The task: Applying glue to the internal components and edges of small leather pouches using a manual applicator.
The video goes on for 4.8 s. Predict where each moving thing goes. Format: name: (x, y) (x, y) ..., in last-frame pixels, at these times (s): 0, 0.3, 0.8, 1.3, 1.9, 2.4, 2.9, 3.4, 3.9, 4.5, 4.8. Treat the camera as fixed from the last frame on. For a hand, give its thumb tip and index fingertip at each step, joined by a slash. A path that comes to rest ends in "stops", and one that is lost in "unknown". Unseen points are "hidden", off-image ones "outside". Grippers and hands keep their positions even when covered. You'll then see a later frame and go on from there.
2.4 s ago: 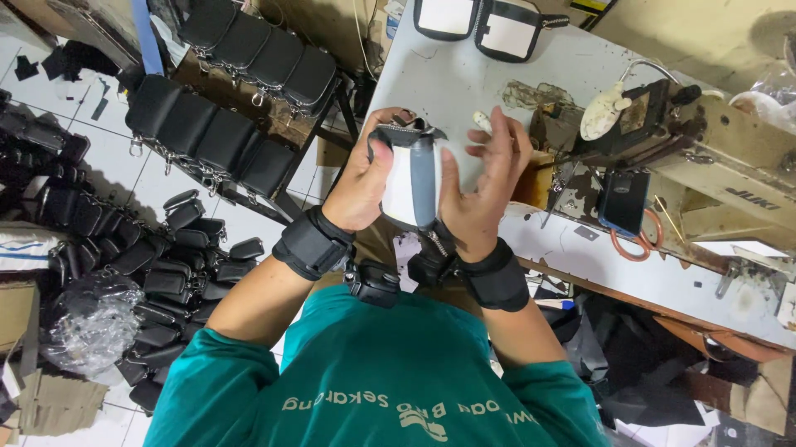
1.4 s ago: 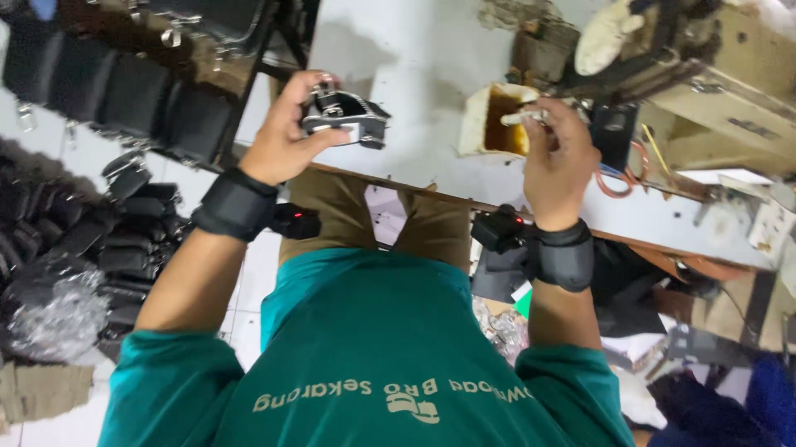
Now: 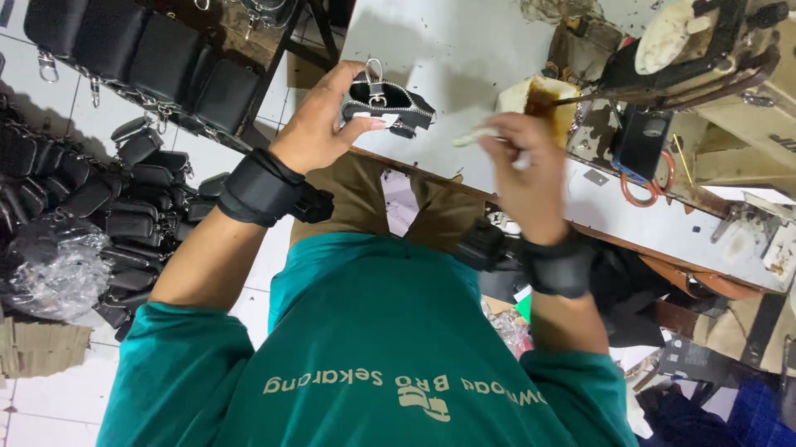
black and white zippered pouch: (386, 108) (388, 112) (387, 115) (387, 115) (389, 115) (389, 115) (389, 116) (390, 114) (389, 115) (379, 101) (357, 66)
white glue applicator stick: (480, 137) (439, 124) (432, 132) (412, 139) (417, 140) (430, 134) (429, 136) (427, 138) (422, 140) (539, 113) (557, 114)
left hand: (378, 122)/(371, 72) (379, 129)/(371, 77) (378, 128)/(373, 81) (378, 129)/(371, 80) (377, 125)/(371, 85) (377, 125)/(370, 88) (376, 126)/(369, 90) (376, 123)/(371, 86) (375, 122)/(370, 86) (368, 120)/(356, 67) (331, 55)/(345, 26)
right hand: (482, 141)/(487, 120) (438, 133)/(433, 107) (430, 139)/(420, 114) (414, 141)/(422, 144) (421, 140)/(421, 140) (429, 140)/(422, 130) (433, 133)/(425, 108) (428, 140)/(427, 129) (428, 142)/(428, 140) (543, 123)/(550, 102) (561, 120)/(566, 104)

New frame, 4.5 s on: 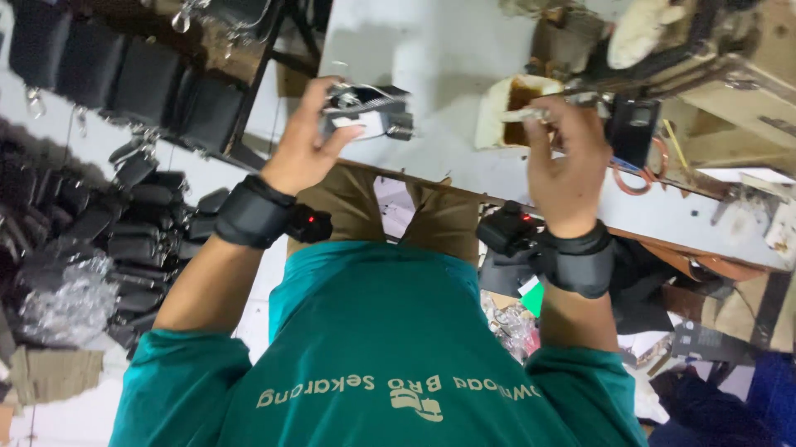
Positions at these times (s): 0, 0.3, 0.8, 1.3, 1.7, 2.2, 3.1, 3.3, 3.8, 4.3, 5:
black and white zippered pouch: (367, 113) (341, 82) (341, 85) (387, 112) (393, 115) (390, 116) (390, 114) (395, 120) (400, 126) (396, 121) (386, 138)
white glue applicator stick: (525, 114) (544, 113) (547, 113) (560, 141) (422, 154) (429, 157) (408, 190) (414, 178) (393, 187) (406, 172) (440, 166)
left hand: (357, 132)/(341, 81) (314, 73)/(326, 43) (296, 62)/(323, 31) (356, 68)/(388, 43) (361, 68)/(391, 39) (363, 72)/(393, 50) (365, 76)/(412, 67) (371, 75)/(405, 55) (386, 75)/(413, 62) (376, 81)/(401, 85) (380, 118)/(407, 90)
right hand: (530, 124)/(535, 103) (549, 118)/(553, 102) (559, 111)/(560, 99) (569, 144)/(593, 120) (433, 155)/(427, 136) (453, 157)/(444, 140) (430, 189)/(419, 178) (429, 180)/(418, 170) (416, 187)/(394, 175) (430, 179)/(416, 171) (458, 169)/(455, 152)

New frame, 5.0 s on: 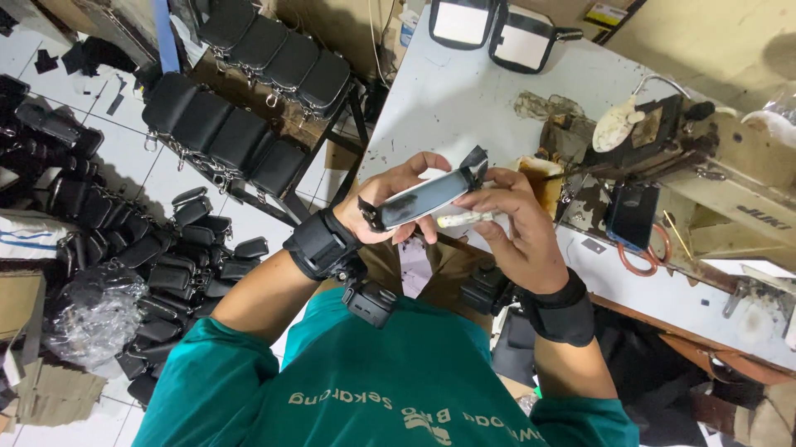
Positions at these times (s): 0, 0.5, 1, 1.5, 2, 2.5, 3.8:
black and white zippered pouch: (423, 197) (437, 159) (406, 162) (420, 175) (416, 162) (412, 174) (413, 184)
white glue applicator stick: (464, 219) (472, 197) (505, 202) (452, 177) (542, 187) (548, 195) (519, 209)
left hand: (419, 184)/(441, 167) (361, 132)/(435, 153) (381, 132)/(405, 125) (399, 146)/(419, 134) (399, 147)/(407, 127) (399, 170)/(408, 153) (399, 190)/(407, 168)
right hand: (478, 221)/(476, 209) (485, 203)/(488, 193) (524, 207)/(523, 188) (463, 182)/(452, 170) (552, 189)/(541, 178) (551, 200)/(550, 186) (526, 215)/(533, 200)

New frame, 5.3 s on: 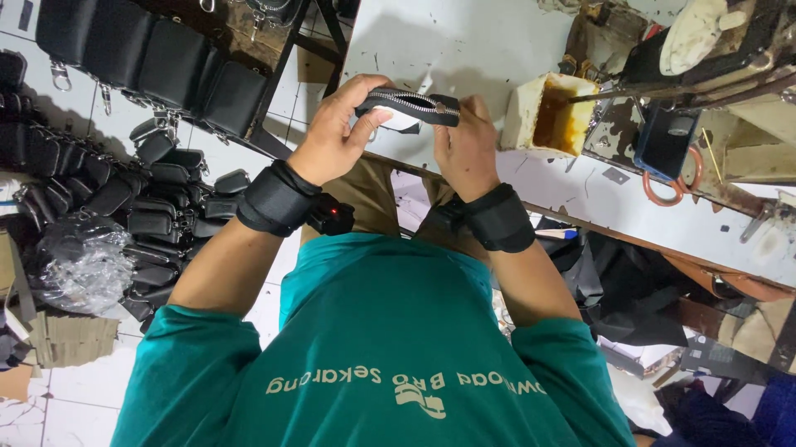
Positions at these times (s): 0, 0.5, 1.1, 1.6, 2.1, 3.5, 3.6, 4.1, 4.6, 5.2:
black and white zippered pouch: (405, 109) (404, 107) (406, 108) (406, 107) (405, 107) (372, 83) (375, 85) (401, 95) (424, 109) (421, 108)
white glue applicator stick: hidden hidden (421, 132) (424, 124) hidden (573, 110) (577, 112) (606, 129) (450, 148) (437, 168)
left hand: (389, 113)/(392, 88) (387, 113)/(393, 86) (389, 113)/(392, 85) (389, 113)/(392, 85) (388, 112)/(391, 85) (338, 40)/(363, 16) (340, 42)/(371, 24) (370, 44)/(404, 48) (401, 47)/(415, 68) (401, 48)/(427, 71)
right hand: (437, 120)/(429, 107) (430, 123)/(426, 107) (424, 139)/(419, 124) (429, 130)/(424, 112) (434, 117)/(431, 108) (579, 112)/(583, 100) (587, 114)/(593, 96) (621, 138)/(627, 111) (465, 148)/(457, 129) (458, 170)/(453, 153)

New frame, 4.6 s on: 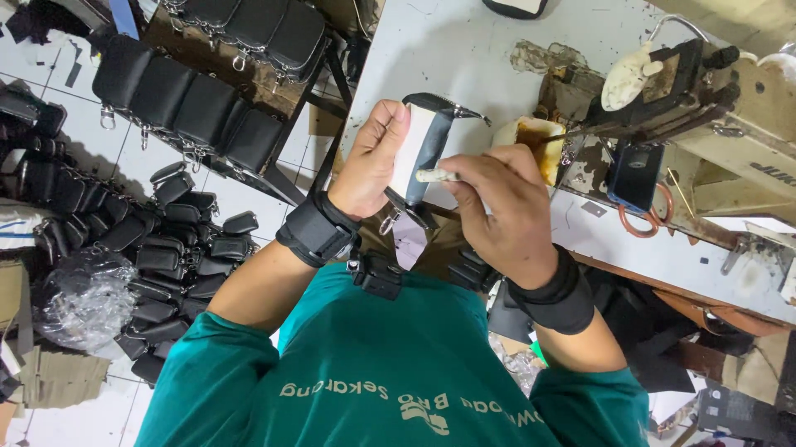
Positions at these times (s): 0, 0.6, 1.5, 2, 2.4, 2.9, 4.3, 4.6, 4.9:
black and white zippered pouch: (420, 153) (417, 152) (423, 165) (420, 165) (427, 168) (422, 167) (416, 157) (415, 154) (397, 145)
white glue applicator stick: (438, 176) (428, 194) (433, 184) (432, 202) (436, 189) (442, 190) (425, 201) (427, 198) (487, 173)
left hand: (401, 106)/(413, 122) (401, 107)/(422, 124) (409, 120)/(419, 136) (411, 126)/(421, 144) (416, 131)/(425, 144) (413, 116)/(423, 140) (403, 111)/(416, 129) (404, 111)/(418, 132) (366, 105)/(377, 120)
right hand: (450, 177)/(441, 161) (446, 197)/(440, 181) (449, 189)/(438, 175) (449, 205)/(435, 194) (453, 198)/(442, 185) (457, 190)/(447, 180) (443, 205)/(430, 196) (440, 201)/(429, 190) (502, 175)/(498, 163)

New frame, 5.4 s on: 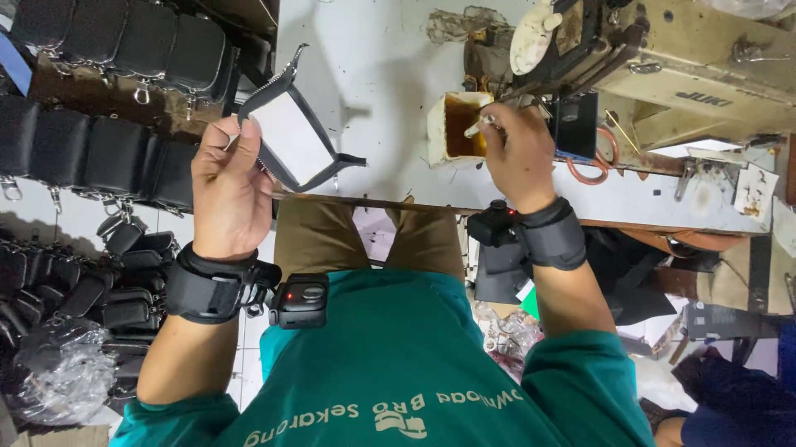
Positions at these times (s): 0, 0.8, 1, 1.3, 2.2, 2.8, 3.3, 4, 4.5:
black and white zippered pouch: (291, 134) (333, 126) (339, 128) (335, 127) (367, 140) (365, 143) (360, 151) (356, 154) (357, 159)
white glue applicator stick: (480, 124) (491, 141) (533, 114) (491, 122) (416, 103) (389, 101) (365, 130) (340, 163) (340, 152)
left hand: (241, 129)/(247, 133) (288, 138)/(284, 135) (300, 147)/(296, 141) (295, 143)/(290, 140) (323, 161)/(321, 155) (323, 167)/(317, 160) (320, 166)/(316, 161) (319, 165)/(320, 161) (324, 165)/(324, 160)
right hand: (481, 123)/(482, 114) (498, 135)/(494, 128) (547, 112)/(546, 94) (499, 121)/(499, 110) (434, 100)/(435, 84) (405, 101)/(404, 79) (381, 132)/(384, 110) (353, 164)/(348, 152) (361, 158)/(346, 156)

